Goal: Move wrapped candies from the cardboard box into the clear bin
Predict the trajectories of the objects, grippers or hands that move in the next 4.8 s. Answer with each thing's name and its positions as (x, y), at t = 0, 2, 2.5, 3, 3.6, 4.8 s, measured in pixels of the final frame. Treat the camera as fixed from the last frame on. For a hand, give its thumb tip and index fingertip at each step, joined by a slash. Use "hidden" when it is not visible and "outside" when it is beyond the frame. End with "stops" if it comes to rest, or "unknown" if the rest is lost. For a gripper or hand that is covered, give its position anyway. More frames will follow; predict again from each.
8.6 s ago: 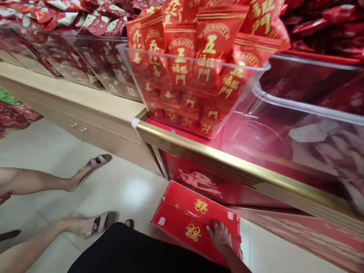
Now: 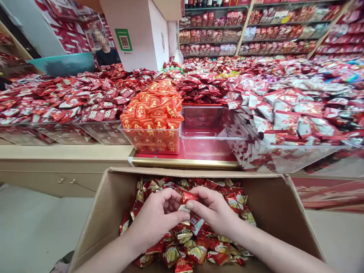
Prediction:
red and gold wrapped candy: (187, 202) hidden hidden (186, 136) stops
red and gold wrapped candy: hidden hidden hidden hidden (181, 190) (194, 102)

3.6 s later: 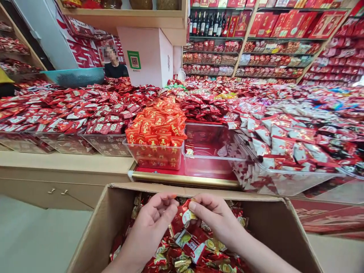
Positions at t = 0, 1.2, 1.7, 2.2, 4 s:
red and gold wrapped candy: (185, 213) (200, 130) (195, 149) stops
right hand: (189, 205)/(189, 216) (204, 135)/(207, 133) (188, 134)/(190, 134) (191, 144)/(195, 144) (205, 217)/(194, 210)

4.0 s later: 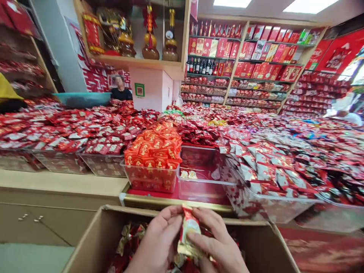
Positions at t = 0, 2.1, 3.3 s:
red and gold wrapped candy: (189, 231) (201, 174) (201, 174)
left hand: (187, 218)/(185, 210) (158, 203)/(165, 200) (189, 254)/(201, 260)
right hand: (200, 248)/(189, 238) (197, 166)/(199, 165) (201, 241)/(195, 251)

